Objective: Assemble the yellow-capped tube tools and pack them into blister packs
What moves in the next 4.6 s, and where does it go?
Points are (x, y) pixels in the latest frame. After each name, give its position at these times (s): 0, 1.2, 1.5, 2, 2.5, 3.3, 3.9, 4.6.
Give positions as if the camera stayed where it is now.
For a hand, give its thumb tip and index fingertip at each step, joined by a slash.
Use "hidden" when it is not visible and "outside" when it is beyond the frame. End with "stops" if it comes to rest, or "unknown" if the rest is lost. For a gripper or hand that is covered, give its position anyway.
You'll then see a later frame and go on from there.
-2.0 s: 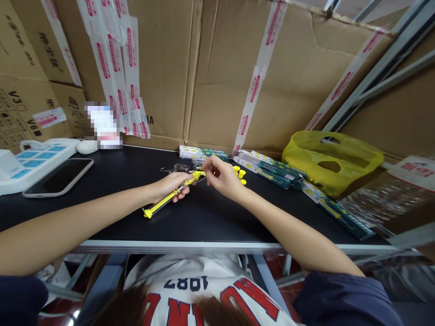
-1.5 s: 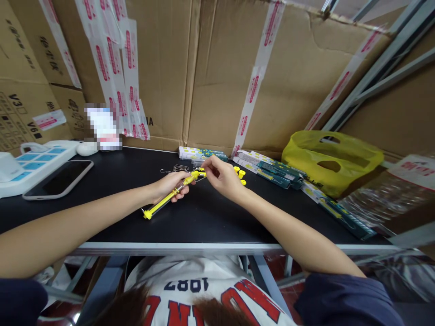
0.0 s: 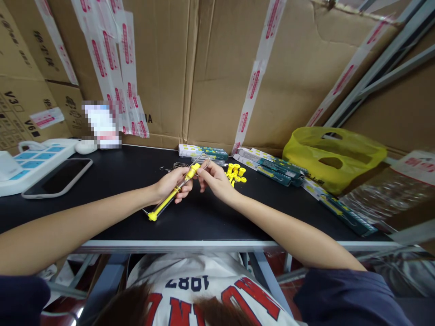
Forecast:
yellow-capped tube tool: (175, 191) (183, 182) (177, 189) stops
left hand: (191, 169)/(195, 181) (196, 181)/(195, 178) (198, 178)/(194, 180) (199, 176)/(196, 179) (200, 176)/(197, 180) (198, 176)/(196, 180) (196, 175)/(192, 180) (192, 173)/(189, 178)
right hand: (195, 169)/(202, 173) (200, 177)/(201, 173) (201, 176)/(200, 171) (201, 174)/(199, 171) (201, 170)/(204, 174) (200, 172)/(203, 175) (211, 180)/(205, 179) (210, 174)/(210, 169)

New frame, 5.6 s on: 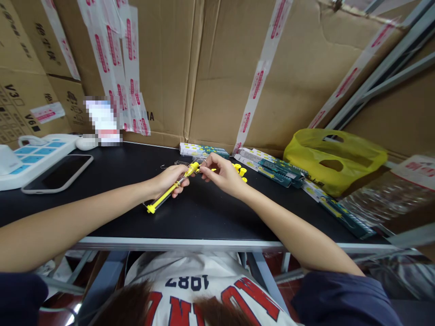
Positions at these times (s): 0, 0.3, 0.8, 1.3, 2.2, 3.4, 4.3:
yellow-capped tube tool: (174, 187) (174, 187) (173, 187) (173, 188) (172, 187) (184, 172) (196, 167)
right hand: (199, 169)/(208, 172) (200, 170)/(208, 172) (200, 167)/(210, 170) (195, 173)/(201, 174) (197, 171)/(202, 172) (200, 171)/(199, 166) (210, 156)/(209, 156)

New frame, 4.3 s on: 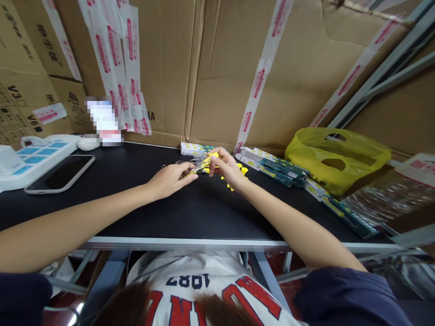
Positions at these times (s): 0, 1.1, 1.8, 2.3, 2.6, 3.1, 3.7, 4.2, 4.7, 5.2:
yellow-capped tube tool: (197, 167) (221, 159) (222, 158) (221, 158) (229, 157) (216, 159) (190, 167) (189, 180) (189, 180) (176, 156)
long green and white package box: (271, 164) (271, 164) (271, 164) (271, 164) (271, 164) (271, 164) (271, 164) (272, 163) (273, 164) (223, 167)
left hand: (197, 176)/(197, 172) (207, 179)/(207, 174) (206, 190)/(207, 172) (205, 190)/(206, 169) (206, 190)/(208, 169) (198, 179)/(202, 161) (189, 173)/(196, 161) (192, 184)/(198, 171) (197, 184)/(199, 172) (187, 156)/(186, 157)
right hand: (211, 155)/(210, 155) (227, 138)/(220, 150) (230, 137)/(221, 150) (231, 138)/(221, 150) (250, 126)/(238, 140) (219, 147)/(218, 153) (224, 147)/(225, 157) (259, 160)/(265, 156) (264, 162)/(268, 155) (226, 177)/(225, 164)

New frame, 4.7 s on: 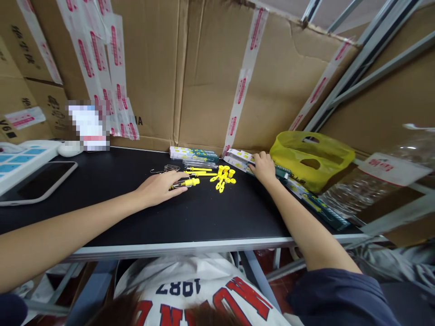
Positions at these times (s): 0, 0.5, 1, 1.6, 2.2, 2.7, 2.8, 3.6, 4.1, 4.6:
yellow-capped tube tool: (178, 185) (164, 161) (167, 168) (172, 179) (174, 191) (177, 191) (178, 192) (175, 198) (177, 200) (183, 194)
long green and white package box: (258, 166) (209, 170) (211, 182) (214, 186) (226, 193) (225, 193) (226, 193) (227, 200) (228, 198) (230, 196)
left hand: (186, 188)/(188, 176) (174, 161)/(174, 162) (184, 174)/(179, 172) (191, 187)/(189, 166) (189, 196)/(192, 176) (187, 197)/(187, 186) (187, 198)/(188, 187) (186, 202)/(206, 183) (177, 209)/(192, 182) (169, 199)/(171, 196)
right hand: (250, 164)/(254, 157) (214, 180)/(212, 167) (209, 188)/(204, 175) (208, 190)/(201, 175) (200, 200)/(200, 189) (203, 198)/(205, 188) (201, 201)/(203, 190) (195, 206)/(197, 196) (201, 204)/(199, 195) (202, 200)/(201, 191)

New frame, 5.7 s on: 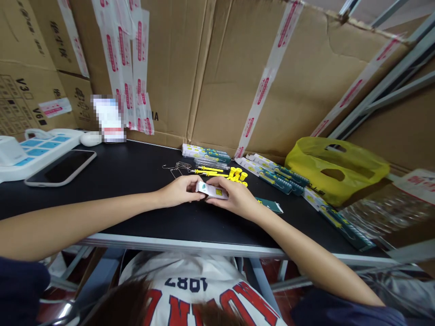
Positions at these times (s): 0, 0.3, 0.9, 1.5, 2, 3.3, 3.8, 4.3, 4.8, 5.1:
long green and white package box: (240, 198) (240, 198) (239, 197) (231, 193) (212, 179) (214, 180) (206, 170) (197, 165) stops
left hand: (205, 199)/(202, 192) (205, 197)/(198, 193) (207, 198)/(204, 197) (198, 188)/(201, 184) (186, 166)/(187, 164) (184, 157)/(185, 160) (173, 150)/(175, 154) (160, 145)/(168, 150) (159, 141)/(165, 148) (169, 142)/(166, 149)
right hand: (207, 201)/(207, 186) (209, 201)/(209, 184) (208, 203)/(207, 187) (210, 202)/(209, 182) (220, 188)/(222, 180) (241, 200)/(245, 194) (242, 181)/(242, 179) (239, 177)/(235, 172) (238, 178)/(240, 176) (234, 180)/(233, 175)

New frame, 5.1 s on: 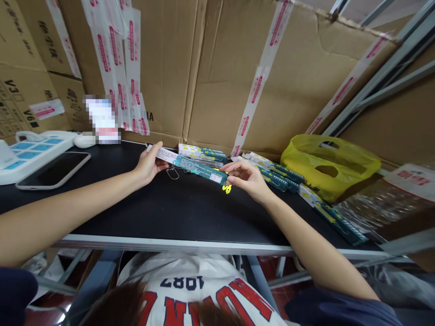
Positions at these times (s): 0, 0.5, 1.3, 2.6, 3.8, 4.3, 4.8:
long green and white package box: (188, 164) (188, 163) (197, 182) (216, 165) (212, 163) (209, 161) (208, 162)
left hand: (164, 142)/(160, 149) (161, 142)/(159, 149) (173, 154)/(173, 160) (185, 159)/(181, 158) (180, 153)/(177, 159) (179, 152)/(176, 159) (175, 153)/(170, 151)
right hand: (229, 179)/(228, 173) (230, 178)/(231, 175) (234, 202)/(223, 186) (245, 156)/(237, 165) (238, 160)/(236, 164) stops

